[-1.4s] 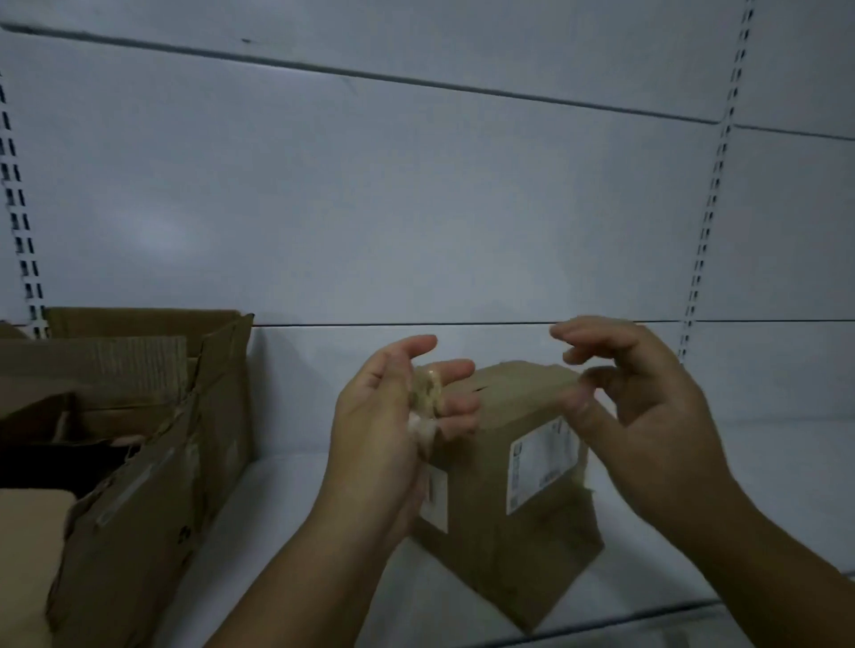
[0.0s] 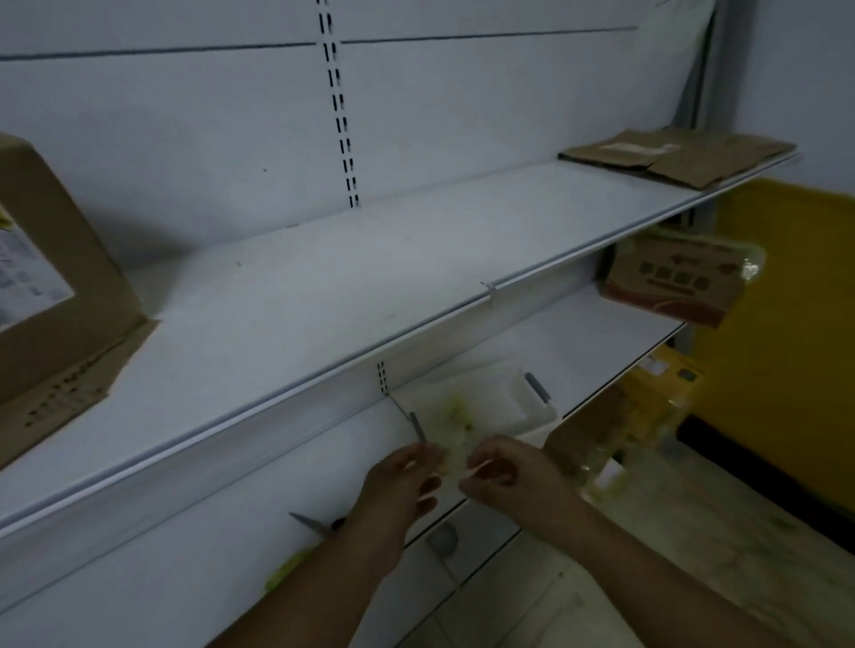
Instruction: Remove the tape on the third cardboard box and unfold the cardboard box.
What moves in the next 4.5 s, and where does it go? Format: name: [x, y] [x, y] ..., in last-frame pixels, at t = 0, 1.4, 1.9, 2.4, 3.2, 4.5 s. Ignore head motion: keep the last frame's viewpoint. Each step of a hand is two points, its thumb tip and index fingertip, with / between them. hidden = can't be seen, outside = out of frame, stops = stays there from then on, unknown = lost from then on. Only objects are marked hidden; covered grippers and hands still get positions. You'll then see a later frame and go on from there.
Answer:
crumpled wad of packing tape: [452, 468] [465, 400] [455, 408] stops
cardboard box with white shipping labels: [47, 301] [47, 301] [47, 301] [47, 301] [47, 301] outside
left hand: [441, 448]/[441, 446] [425, 440]/[427, 418] [424, 441]/[419, 419] [452, 447]/[444, 407] outside outside
right hand: [457, 486]/[466, 472] [465, 401]/[473, 396] [461, 401]/[474, 371] [491, 452]/[497, 406] [263, 258]/[262, 162] outside

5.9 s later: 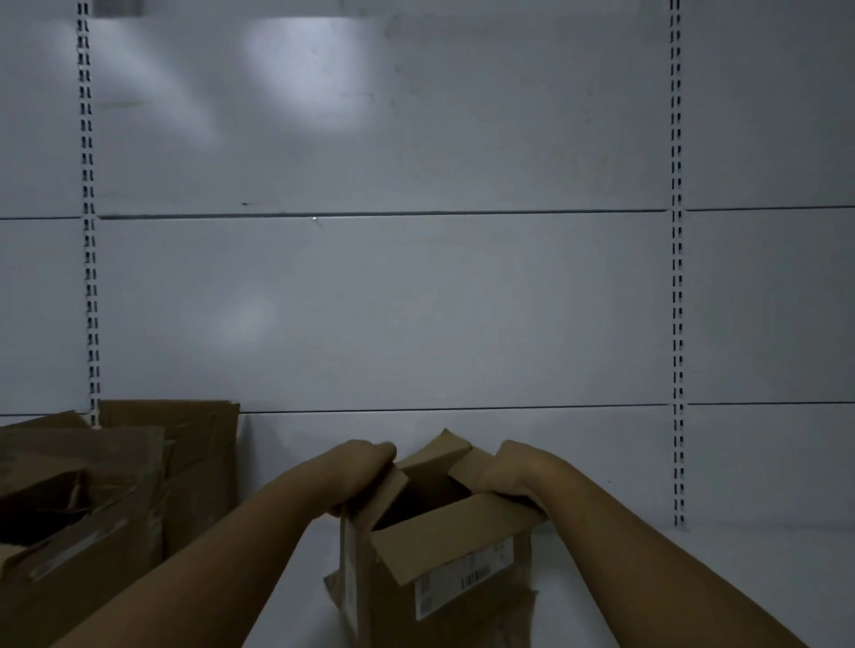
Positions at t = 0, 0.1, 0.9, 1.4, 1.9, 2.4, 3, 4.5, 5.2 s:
cardboard box with white shipping labels: [434, 554] [437, 551] [450, 564] [495, 498] [454, 570] [423, 572] [445, 578] [451, 588] [448, 587]
left hand: [392, 444]/[390, 476] [366, 438]/[383, 457] [335, 543]/[379, 490] [404, 509]/[400, 499] [355, 556]/[357, 568] [325, 514]/[307, 483] [416, 528]/[420, 526] outside/[395, 612] [368, 601]/[331, 584]
right hand: [468, 486]/[497, 453] [470, 481]/[499, 450] [552, 467]/[544, 468] [480, 384]/[486, 375] [451, 492]/[470, 507] [441, 518]/[447, 502] [481, 546]/[511, 555] [488, 582]/[520, 553] [498, 576]/[538, 548]

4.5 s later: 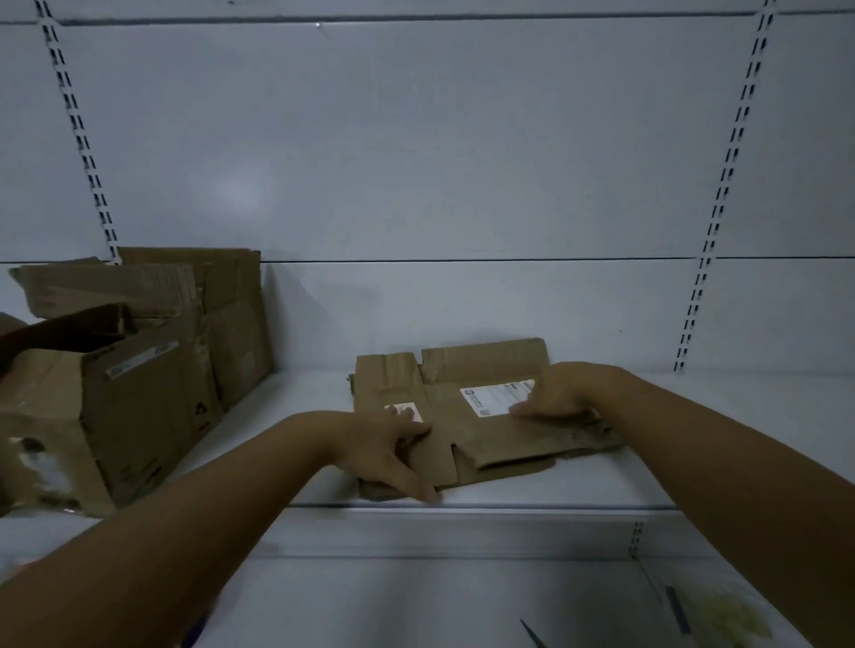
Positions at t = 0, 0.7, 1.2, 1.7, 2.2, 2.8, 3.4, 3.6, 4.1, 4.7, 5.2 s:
cardboard box with white shipping labels: [468, 417] [445, 416] [495, 448] [788, 480] outside outside outside outside outside outside outside
left hand: [432, 488]/[425, 423] [401, 415]/[367, 405] [426, 430]/[394, 385] [638, 416]/[640, 421] outside outside outside outside outside outside outside
right hand: [506, 405]/[534, 387] [515, 401]/[551, 383] [599, 452]/[652, 448] outside outside outside outside outside outside outside outside

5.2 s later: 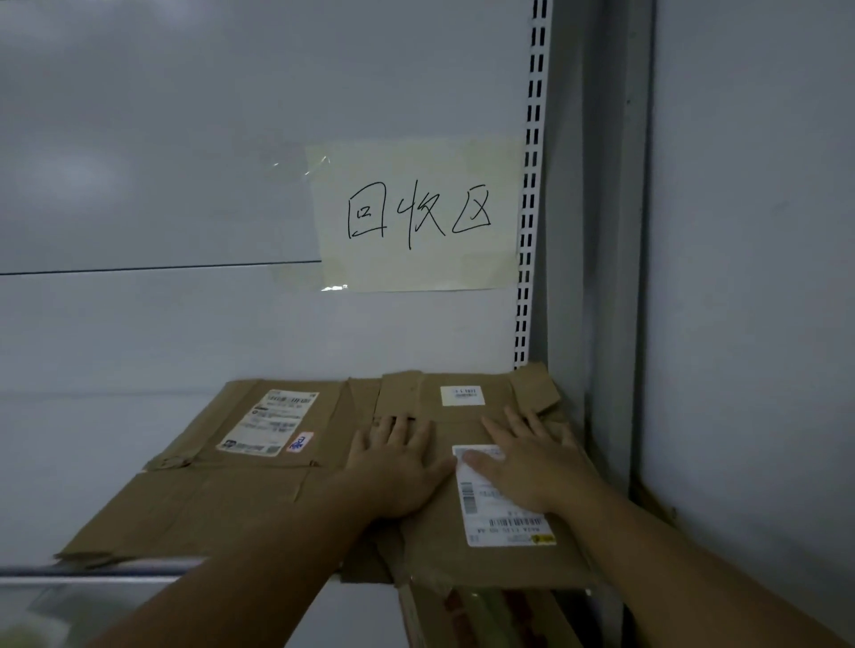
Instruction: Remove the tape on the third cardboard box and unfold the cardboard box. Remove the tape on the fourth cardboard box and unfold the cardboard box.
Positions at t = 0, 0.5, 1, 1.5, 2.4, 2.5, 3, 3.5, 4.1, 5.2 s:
cardboard box with white shipping labels: [474, 484] [474, 488] [494, 484] hidden hidden hidden hidden hidden hidden hidden
left hand: [455, 455]/[428, 413] [453, 456]/[426, 415] [222, 397]/[228, 367] outside outside outside outside outside outside outside
right hand: [463, 448]/[485, 407] [462, 450]/[483, 409] [248, 467]/[265, 431] outside outside outside outside outside outside outside

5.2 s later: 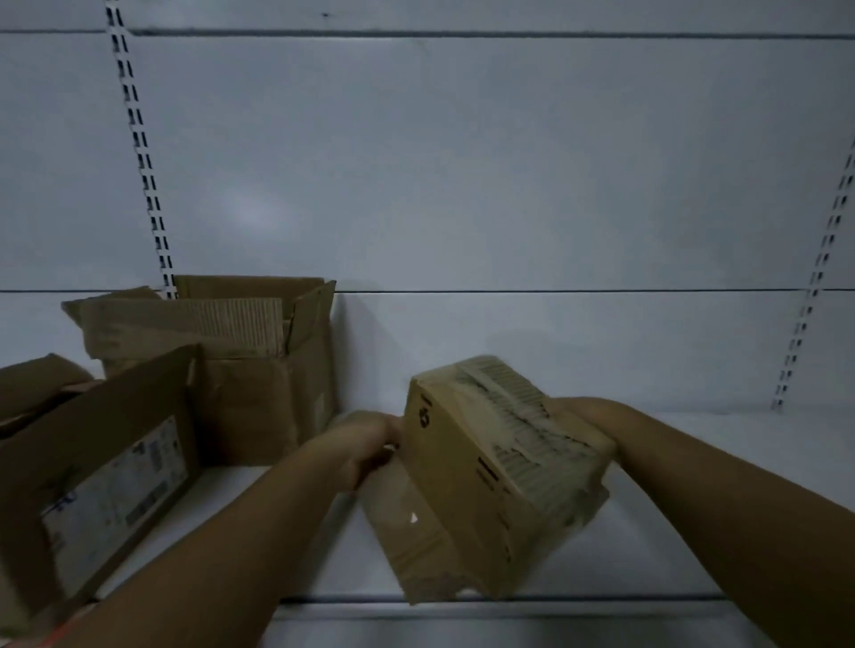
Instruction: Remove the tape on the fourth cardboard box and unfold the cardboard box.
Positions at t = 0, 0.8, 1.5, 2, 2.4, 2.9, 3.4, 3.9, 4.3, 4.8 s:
small taped cardboard box: [497, 474] [456, 447] [450, 454] [492, 428] [499, 455] [495, 455] [492, 455] [491, 454] [486, 458] [495, 446]
left hand: [414, 446]/[423, 447] [413, 378]/[431, 361] [430, 366]/[438, 355] [462, 458]/[466, 393] [466, 444]/[462, 389] [459, 442]/[460, 391] [461, 436]/[461, 436] [430, 417]/[435, 420] [385, 390]/[387, 396] [438, 446]/[428, 391]
right hand: [521, 412]/[522, 411] [522, 423]/[552, 462] [487, 457]/[472, 393] [477, 433]/[495, 401] [494, 416]/[493, 395] [496, 416]/[492, 398] [494, 417]/[491, 403] [490, 416]/[488, 403] [489, 414]/[486, 406] [509, 387]/[512, 395]

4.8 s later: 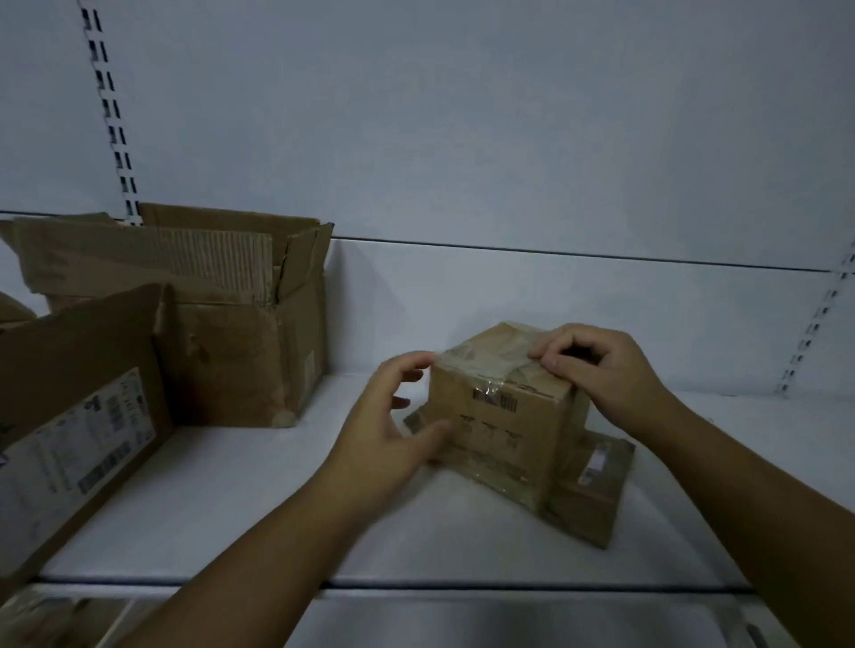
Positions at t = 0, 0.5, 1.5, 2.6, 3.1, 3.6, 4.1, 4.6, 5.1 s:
left hand: [451, 419]/[444, 357] [484, 424]/[472, 417] [483, 386]/[467, 438] [491, 426]/[434, 428] [472, 399]/[433, 431] [494, 423]/[450, 379] [473, 396]/[463, 395] [464, 387]/[457, 352] [517, 479]/[499, 356]
right hand: [533, 357]/[536, 366] [499, 440]/[484, 343] [501, 445]/[481, 350] [508, 447]/[476, 367] [515, 456]/[476, 383] [516, 455]/[473, 374] [494, 415]/[518, 390] [510, 412]/[526, 395] [555, 401]/[547, 352]

